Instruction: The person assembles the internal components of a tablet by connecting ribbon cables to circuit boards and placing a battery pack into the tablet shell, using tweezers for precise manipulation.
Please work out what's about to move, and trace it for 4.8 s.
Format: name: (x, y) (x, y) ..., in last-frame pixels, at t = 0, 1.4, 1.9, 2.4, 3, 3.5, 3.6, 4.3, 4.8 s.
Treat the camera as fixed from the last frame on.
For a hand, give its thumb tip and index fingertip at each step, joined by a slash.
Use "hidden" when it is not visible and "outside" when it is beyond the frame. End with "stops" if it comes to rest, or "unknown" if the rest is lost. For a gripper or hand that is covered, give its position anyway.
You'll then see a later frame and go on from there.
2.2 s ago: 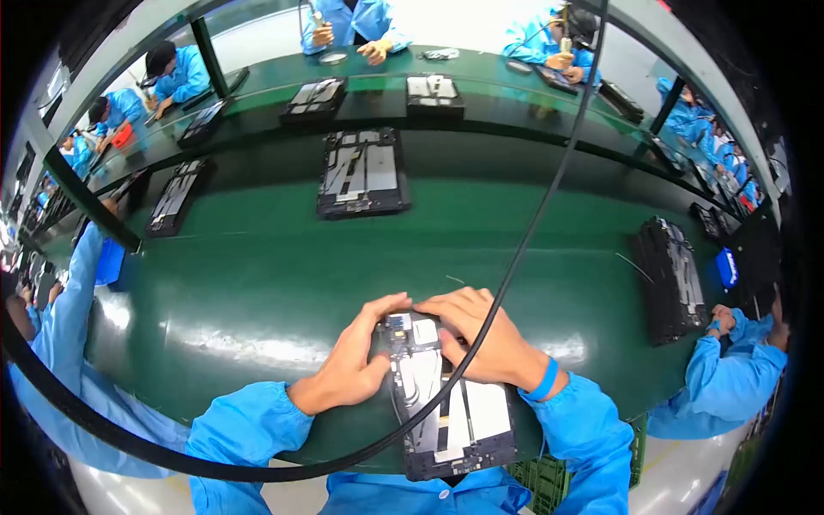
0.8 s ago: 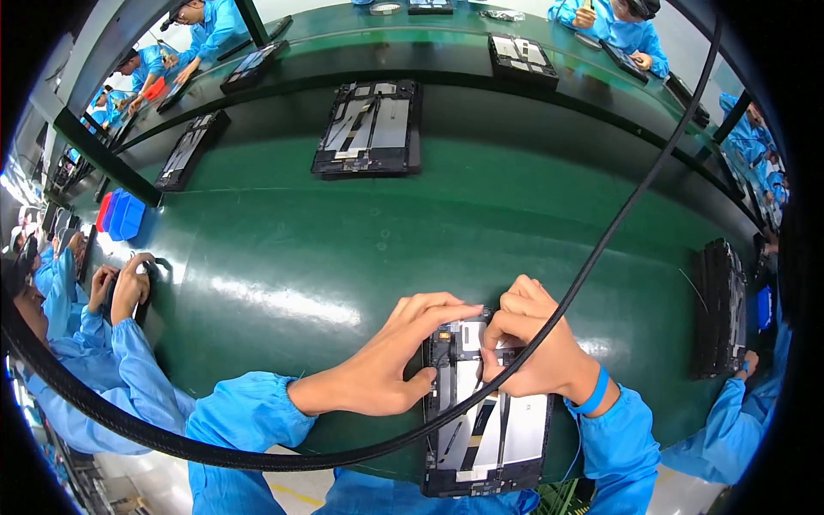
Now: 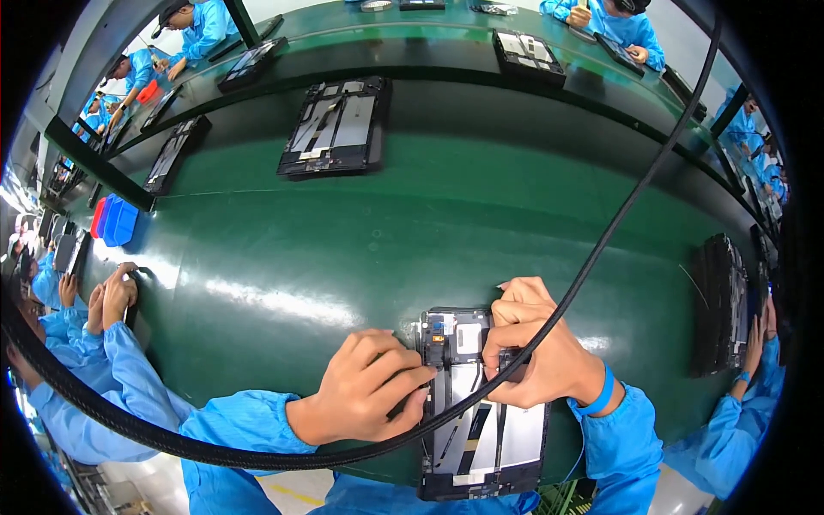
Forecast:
open tablet with ribbon cables: (482, 403) (523, 405) (523, 403) (524, 399) (525, 400) stops
left hand: (416, 390)/(429, 371) (509, 435)/(557, 415) (522, 413)/(561, 383) (522, 414)/(561, 383) (528, 408)/(537, 393) (535, 415)/(539, 394) (532, 413)/(538, 394) (545, 415)/(533, 400) (550, 420)/(544, 389)
right hand: (499, 374)/(502, 365) (563, 358)/(570, 355) (571, 360)/(581, 355) (568, 361)/(582, 356) (559, 339)/(560, 330) (552, 338)/(552, 323) (551, 340)/(551, 324) (573, 360)/(565, 264) (575, 358)/(556, 278)

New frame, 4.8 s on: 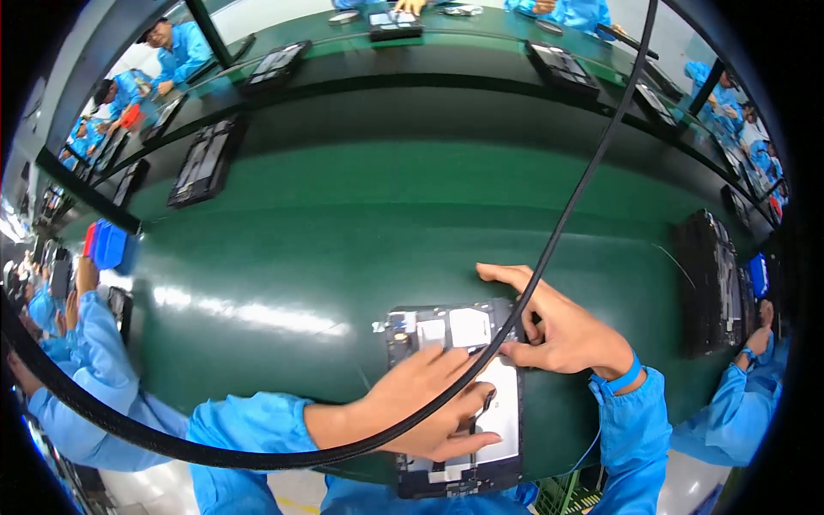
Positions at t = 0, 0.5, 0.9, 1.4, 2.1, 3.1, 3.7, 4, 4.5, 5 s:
open tablet with ribbon cables: (456, 399) (463, 413) (463, 417) (448, 448) (438, 426) (441, 412) (439, 404) stops
left hand: (479, 423)/(470, 389) (365, 370)/(356, 327) (382, 388)/(370, 321) (396, 406)/(357, 360) (390, 466)/(398, 444) (395, 440)/(392, 418) (395, 439)/(396, 412) (394, 439)/(397, 412) (395, 435)/(396, 415) (395, 420)/(398, 404)
right hand: (510, 356)/(483, 270) (505, 352)/(486, 293) (507, 347)/(497, 290) (419, 426)/(407, 417) (437, 406)/(428, 407) (430, 395)/(410, 388) (426, 394)/(401, 376) (424, 388)/(400, 375) (422, 387)/(402, 371) (411, 368)/(400, 358)

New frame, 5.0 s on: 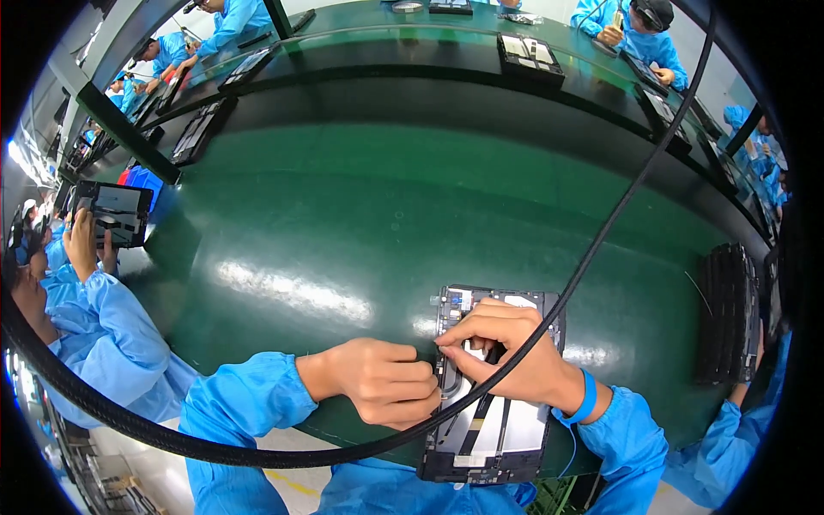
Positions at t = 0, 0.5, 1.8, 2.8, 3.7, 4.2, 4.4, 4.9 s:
open tablet with ribbon cables: (494, 385) (496, 383) (491, 377) (485, 366) (382, 119) stops
open tablet with ribbon cables: (742, 313) (742, 313) (742, 313) (742, 313) (627, 273) (476, 366) (474, 384) (474, 380)
left hand: (425, 405)/(431, 389) (436, 396)/(431, 377) (439, 358)/(445, 338) (415, 460)/(474, 465) (437, 248)/(449, 209) (445, 287)/(465, 263) (432, 309)/(456, 280) (422, 342)/(466, 281)
right hand: (450, 353)/(441, 342) (452, 346)/(446, 336) (461, 339)/(455, 306) (696, 299)/(711, 277) (600, 335)/(658, 278) (496, 369)/(510, 340) (476, 305)/(461, 273) (470, 314)/(477, 306)

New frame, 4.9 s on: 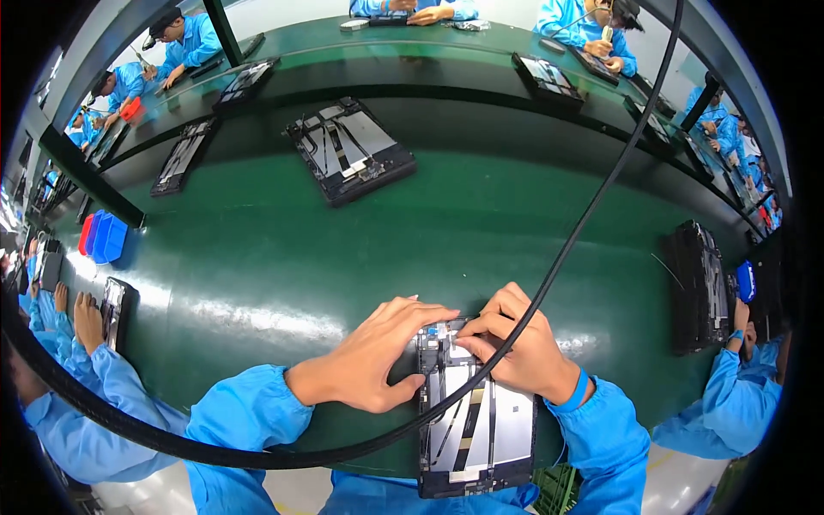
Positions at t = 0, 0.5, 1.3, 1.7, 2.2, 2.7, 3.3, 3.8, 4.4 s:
open tablet with ribbon cables: (475, 407) (480, 407) (490, 404) (506, 397) (526, 402) (543, 403) (546, 394) (548, 387) (544, 383)
left hand: (416, 376)/(454, 311) (419, 380)/(466, 320) (416, 391)/(436, 377) (437, 399)/(458, 371) (462, 400)/(477, 376) (507, 408)/(527, 386) (551, 408)/(564, 389) (534, 415)/(554, 394) (532, 412)/(552, 384)
right hand: (461, 343)/(468, 334) (467, 350)/(473, 344) (488, 381)/(495, 369) (505, 382)/(509, 370) (532, 366)/(539, 361) (562, 358)/(567, 353) (565, 353)/(572, 346) (570, 354)/(586, 348) (571, 352)/(584, 347)

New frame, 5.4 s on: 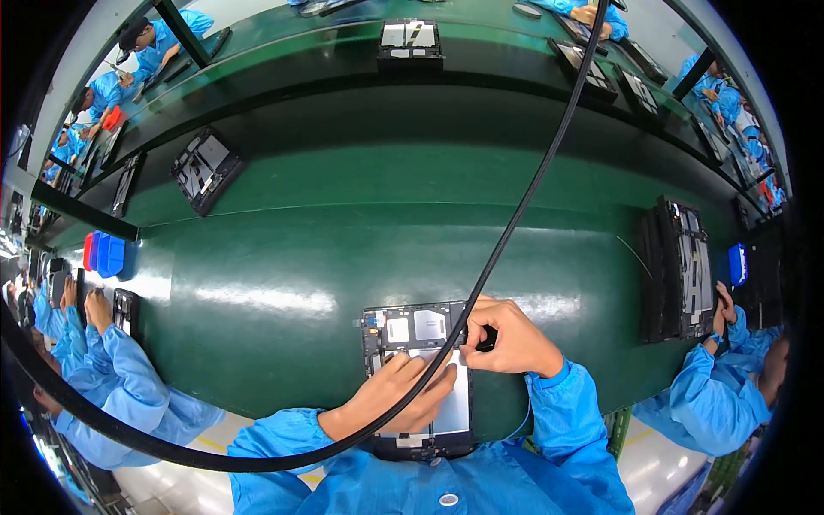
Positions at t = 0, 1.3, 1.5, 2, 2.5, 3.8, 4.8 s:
open tablet with ribbon cables: (417, 379) (424, 372) (422, 373) (426, 372) (428, 372) (433, 367) (435, 368)
left hand: (430, 399)/(450, 370) (441, 378)/(448, 363) (441, 374)/(449, 359) (439, 370)/(444, 359) (446, 365)/(442, 363) (374, 370)/(378, 367) (376, 411)/(392, 399)
right hand: (466, 355)/(477, 347) (448, 331)/(449, 321) (455, 331)/(447, 305) (469, 342)/(451, 297) (467, 338)/(453, 293) (407, 376)/(400, 369) (411, 374)/(410, 368)

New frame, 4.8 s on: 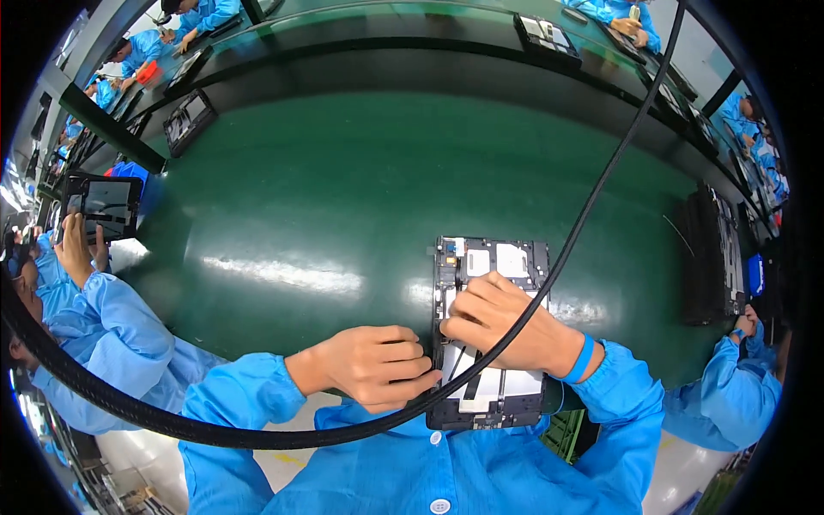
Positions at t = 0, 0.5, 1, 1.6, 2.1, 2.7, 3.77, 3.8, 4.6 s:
left hand: (411, 383)/(434, 368) (425, 349)/(434, 336) (420, 348)/(432, 333) (416, 348)/(430, 337) (424, 336)/(434, 321) (430, 304)/(433, 290) (432, 325)/(437, 303) (434, 325)/(439, 302) (439, 306)/(440, 287)
right hand: (460, 339)/(462, 329) (469, 318)/(460, 309) (460, 312)/(461, 310) (458, 305)/(458, 301) (457, 302)/(458, 295) (458, 279)/(451, 262) (464, 280)/(451, 255) (464, 281)/(451, 256) (467, 281)/(458, 261)

